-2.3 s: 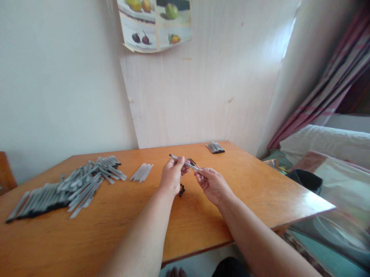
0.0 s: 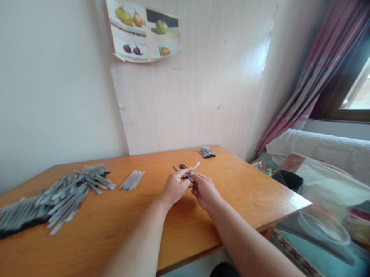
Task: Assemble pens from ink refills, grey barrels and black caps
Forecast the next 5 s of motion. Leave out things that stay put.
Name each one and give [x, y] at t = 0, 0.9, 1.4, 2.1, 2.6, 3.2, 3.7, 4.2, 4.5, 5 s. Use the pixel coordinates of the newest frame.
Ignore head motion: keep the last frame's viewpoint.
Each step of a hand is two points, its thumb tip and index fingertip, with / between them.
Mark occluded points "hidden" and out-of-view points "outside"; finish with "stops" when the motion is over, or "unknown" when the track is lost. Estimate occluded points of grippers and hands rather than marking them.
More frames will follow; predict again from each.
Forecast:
assembled grey pen with black cap: [191, 171] [196, 157] [210, 147] [212, 148] [210, 148] [210, 150] stops
left hand: [191, 182]/[195, 170] [162, 171]/[164, 170] [161, 172]/[162, 172] stops
right hand: [191, 174]/[191, 177] [198, 168]/[200, 167] [215, 156]/[215, 158] [216, 154]/[216, 155] stops

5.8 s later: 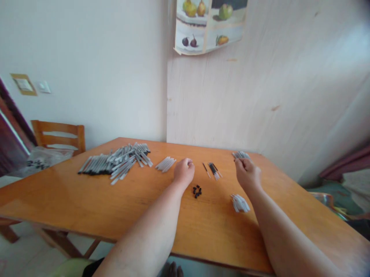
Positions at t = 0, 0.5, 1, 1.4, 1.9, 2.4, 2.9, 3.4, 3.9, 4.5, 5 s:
grey pen barrel: hidden hidden hidden [178, 166] [184, 166] [199, 169] [196, 163] [190, 165] stops
thin ink refill: [217, 170] [217, 170] [217, 170] [217, 170] [217, 170] [217, 170] [217, 170] [217, 170] [217, 171] [218, 171] [220, 163]
left hand: [191, 166]/[193, 164] [179, 160]/[177, 155] [177, 170]/[172, 164] [177, 171]/[176, 166] [179, 169]/[180, 169] [200, 171]/[199, 170] [196, 163]/[197, 163] [191, 159]/[190, 161] stops
right hand: [237, 161]/[236, 166] [234, 163]/[233, 168] [233, 164]/[233, 170] [233, 164]/[232, 170] [230, 164]/[228, 168] [214, 171]/[210, 168] [213, 171]/[209, 172] [225, 174]/[221, 174] [223, 174]/[224, 176] [226, 176]/[227, 176] [227, 171]/[227, 174]

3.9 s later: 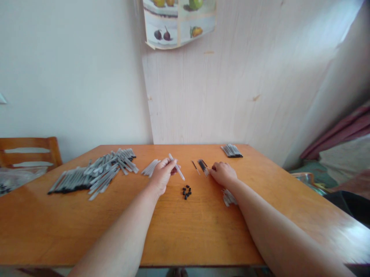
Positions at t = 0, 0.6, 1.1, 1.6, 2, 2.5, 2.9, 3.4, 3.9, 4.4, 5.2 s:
thin ink refill: [207, 167] [208, 167] [209, 159] [191, 160] [187, 165] [188, 163] [202, 157] [204, 158] [200, 161] [194, 169] hidden
left hand: [178, 161]/[177, 164] [178, 161]/[177, 164] [177, 160]/[177, 163] [176, 159]/[176, 160] [173, 158]/[173, 158] [173, 159]/[172, 160] [181, 163]/[181, 161] [181, 168]/[183, 164] [182, 170]/[184, 167] [188, 175]/[190, 175] [187, 172]/[189, 170]
right hand: [213, 170]/[214, 171] [216, 171]/[216, 172] [216, 166]/[216, 170] [203, 169]/[203, 172] [199, 173]/[200, 175] [201, 168]/[202, 167] [219, 156]/[220, 153] [221, 155]/[222, 150] [217, 156]/[218, 151] [207, 161]/[207, 157] [198, 181]/[193, 180]

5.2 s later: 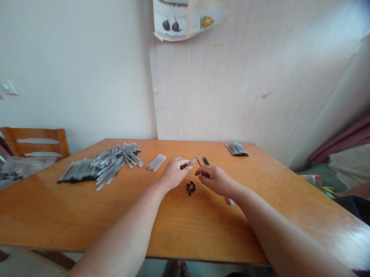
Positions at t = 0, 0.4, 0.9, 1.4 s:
small black cap: hidden [195, 187] [202, 168] [205, 160]
right hand: [202, 178]/[197, 177] [200, 185]/[193, 186] [206, 168]/[205, 168] [207, 163]/[208, 162]

